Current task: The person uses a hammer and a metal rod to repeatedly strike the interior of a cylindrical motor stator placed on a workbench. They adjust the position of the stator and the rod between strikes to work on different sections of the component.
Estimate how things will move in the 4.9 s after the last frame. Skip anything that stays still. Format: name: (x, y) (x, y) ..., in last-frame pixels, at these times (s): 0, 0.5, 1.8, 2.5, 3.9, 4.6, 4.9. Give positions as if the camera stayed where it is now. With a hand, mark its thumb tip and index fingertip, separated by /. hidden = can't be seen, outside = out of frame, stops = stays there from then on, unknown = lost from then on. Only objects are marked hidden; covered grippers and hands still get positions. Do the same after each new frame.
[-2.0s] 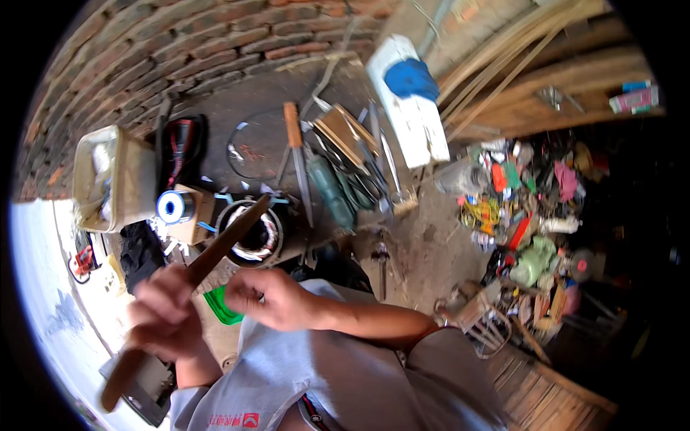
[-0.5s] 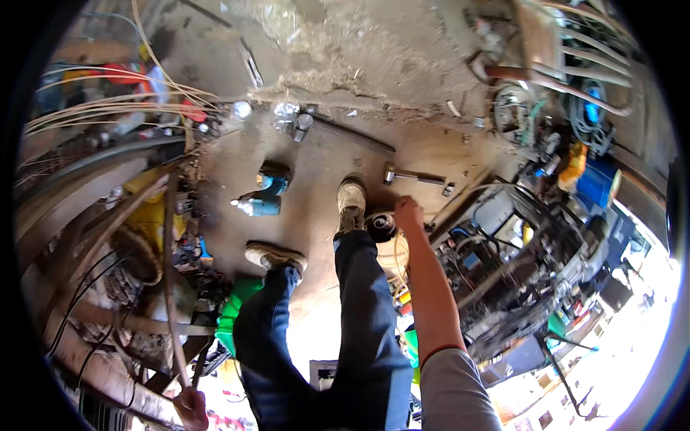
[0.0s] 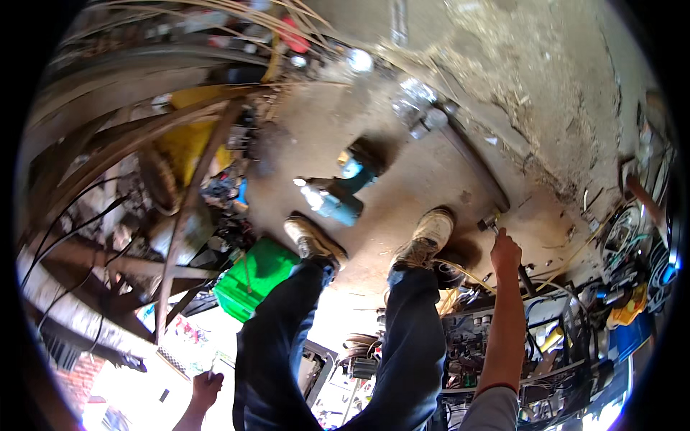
flat wooden stick: (212, 370) (166, 376) (98, 351) (91, 340) hidden hidden hidden
steel mallet with yellow and black faces: (507, 250) outside (63, 350) (51, 308) hidden hidden hidden
cylindrical motor stator: hidden hidden hidden (77, 339) (63, 343) stops
left hand: (221, 374)/(220, 385) (169, 380)/(174, 382) (98, 359)/(90, 336) (90, 350)/(91, 336) unknown
right hand: (498, 241)/(501, 235) outside/(252, 422) unknown

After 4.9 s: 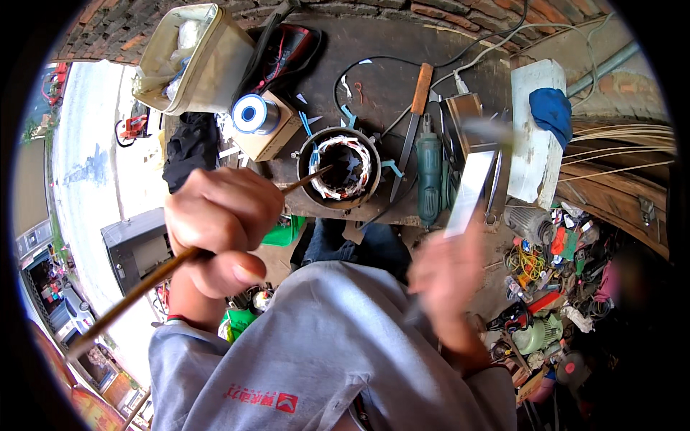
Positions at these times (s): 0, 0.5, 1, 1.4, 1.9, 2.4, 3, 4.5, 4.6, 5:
flat wooden stick: (202, 246) (196, 225) (294, 282) (355, 295) (359, 295) (362, 296) (346, 303) (411, 183) stops
steel mallet with yellow and black faces: (458, 219) (510, 230) (426, 218) (423, 219) (434, 210) (447, 205) (449, 195) (427, 95) (427, 96) (470, 270)
left hand: (256, 288)/(229, 251) (251, 264)/(226, 233) (330, 361)/(276, 315) (417, 337)/(354, 323) unknown
right hand: (434, 244)/(456, 199) (502, 236)/(519, 200) (417, 243)/(429, 201) (418, 244)/(423, 201) (428, 233)/(432, 191) (440, 223)/(445, 180) (439, 215)/(445, 173) (421, 109)/(431, 103) (427, 109)/(437, 104) (475, 242)/(459, 264)

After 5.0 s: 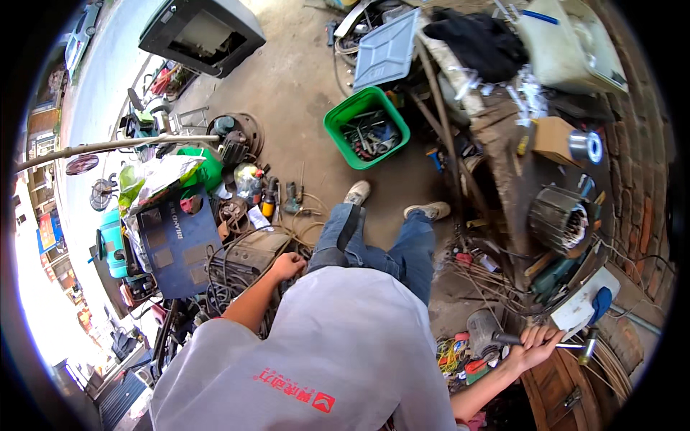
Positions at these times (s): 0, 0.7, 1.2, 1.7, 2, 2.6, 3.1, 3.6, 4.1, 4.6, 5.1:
steel mallet with yellow and black faces: (548, 344) (343, 299) (345, 337) (359, 375) (371, 374) (388, 376) (371, 376) (355, 358) (362, 340) (368, 342) (458, 325)
wooden-handled ball-peen hammer: hidden hidden hidden hidden hidden hidden (366, 344) (366, 344) (397, 337) (441, 345) (487, 377)
left hand: (303, 262)/(300, 265) (344, 270)/(348, 255) (371, 314)/(366, 303) (380, 380)/(391, 371) (393, 378)/(399, 371) (414, 379)/(419, 373) (383, 389)/(380, 383) (370, 333)/(375, 339) (396, 331)/(399, 324) (426, 337)/(430, 326) (446, 393)/(476, 296)
right hand: (564, 331)/(547, 336) (342, 305)/(353, 309) (332, 357)/(334, 361) (335, 379)/(330, 374) (347, 376)/(344, 374) (356, 379)/(350, 372) (376, 369)/(370, 361) (356, 355)/(358, 355) (366, 340)/(362, 338) (376, 339)/(366, 339) (470, 315)/(459, 318)

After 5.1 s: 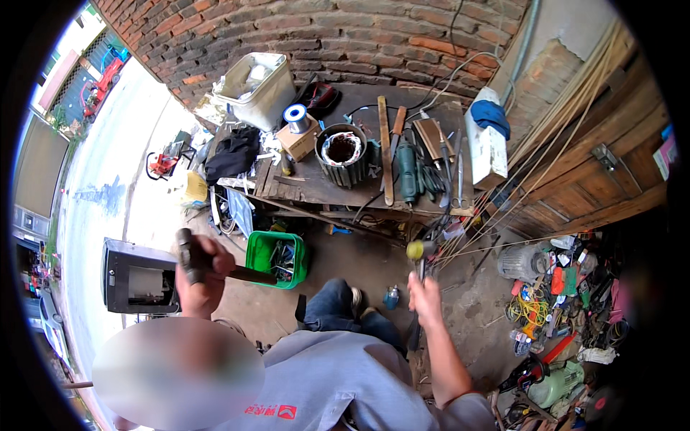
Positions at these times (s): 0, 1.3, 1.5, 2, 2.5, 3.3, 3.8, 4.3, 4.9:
steel mallet with yellow and black faces: (418, 291) (440, 117) (398, 146) (414, 136) (420, 84) (401, 103) (412, 140) (358, 186) (360, 188)
wooden-handled ball-peen hammer: (218, 266) (312, 117) (315, 111) (315, 128) (309, 131) (309, 128) (312, 101) (312, 107) (319, 105)
left hand: (200, 290)/(212, 251) (309, 120)/(304, 139) (304, 111)/(308, 132) (302, 125)/(307, 148) (295, 131)/(305, 150) (304, 127)/(307, 146) (305, 101)/(306, 124) (319, 110)/(313, 134) (317, 104)/(307, 128)
right hand: (414, 275)/(412, 287) (433, 122)/(441, 110) (400, 156)/(400, 135) (415, 144)/(415, 126) (412, 95)/(407, 82) (402, 117)/(395, 101) (415, 151)/(413, 131) (356, 195)/(362, 172) (370, 193)/(378, 171)

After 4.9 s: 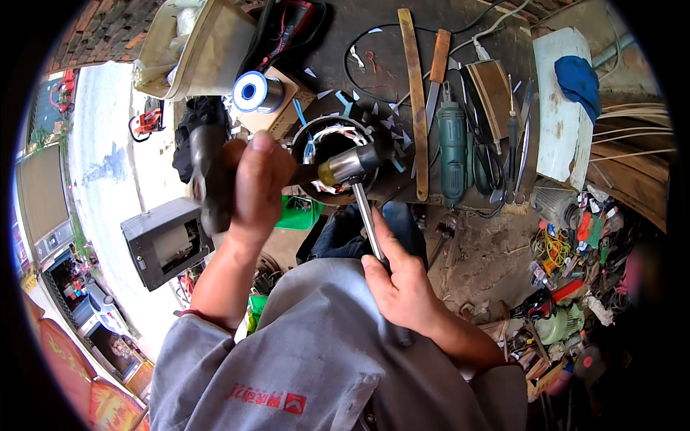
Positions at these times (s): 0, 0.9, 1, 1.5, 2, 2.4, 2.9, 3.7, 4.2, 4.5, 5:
steel mallet with yellow and black faces: (374, 239) (451, 217) (479, 227) (465, 250) (464, 280) (345, 241) (333, 237) (408, 221) (418, 123) (415, 111) (485, 136)
wooden-handled ball-peen hammer: (257, 175) (255, 170) (256, 170) (247, 165) (252, 146) (267, 133) (282, 127) (238, 170) (285, 187) (294, 195) (186, 229)
cylindrical motor stator: (335, 159) (335, 159) (335, 159) (335, 159) (335, 159) (335, 159) (335, 159) (335, 159) (354, 131) stops
left hand: (260, 133)/(261, 188) (265, 131)/(259, 183) (265, 132)/(256, 179) (245, 121)/(240, 177) (265, 100)/(247, 153) (298, 103)/(270, 130) (316, 109)/(285, 130) (263, 138)/(271, 132) (307, 172)/(311, 165) (317, 186)/(319, 173) (136, 233)/(179, 242)
right hand: (390, 248)/(402, 196) (438, 238)/(463, 187) (459, 237)/(487, 192) (441, 256)/(477, 220) (453, 276)/(457, 257) (338, 230)/(328, 266) (321, 222)/(308, 258) (394, 203)/(399, 187) (392, 105)/(389, 98) (387, 104)/(382, 95) (453, 147)/(441, 159)

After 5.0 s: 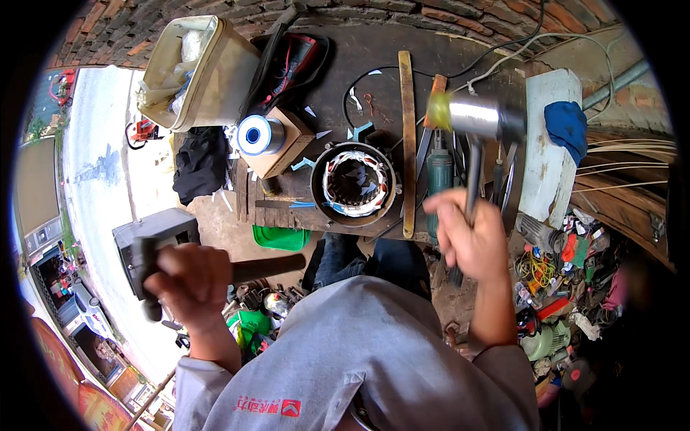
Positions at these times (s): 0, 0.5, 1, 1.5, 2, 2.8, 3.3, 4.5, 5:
steel mallet with yellow and black faces: (471, 194) (494, 270) (482, 296) (457, 292) (414, 267) (417, 175) (437, 265) (471, 306) (442, 268)
wooden-handled ball-peen hammer: (207, 274) (283, 189) (303, 171) (314, 159) (287, 169) (296, 234) (282, 177) (296, 156) (207, 176)
left hand: (162, 277)/(200, 283) (301, 149)/(295, 199) (336, 130)/(316, 172) (363, 129)/(328, 167) (326, 136)/(307, 173) (315, 231)/(316, 222) (293, 123)/(287, 177) (340, 116)/(321, 157) (225, 123)/(260, 144)
right hand: (441, 205)/(430, 212) (503, 266)/(466, 272) (504, 287)/(471, 294) (467, 292)/(432, 296) (399, 250)/(380, 260) (400, 164)/(401, 142) (457, 263)/(424, 273) (501, 296)/(470, 293) (426, 242)/(424, 236)

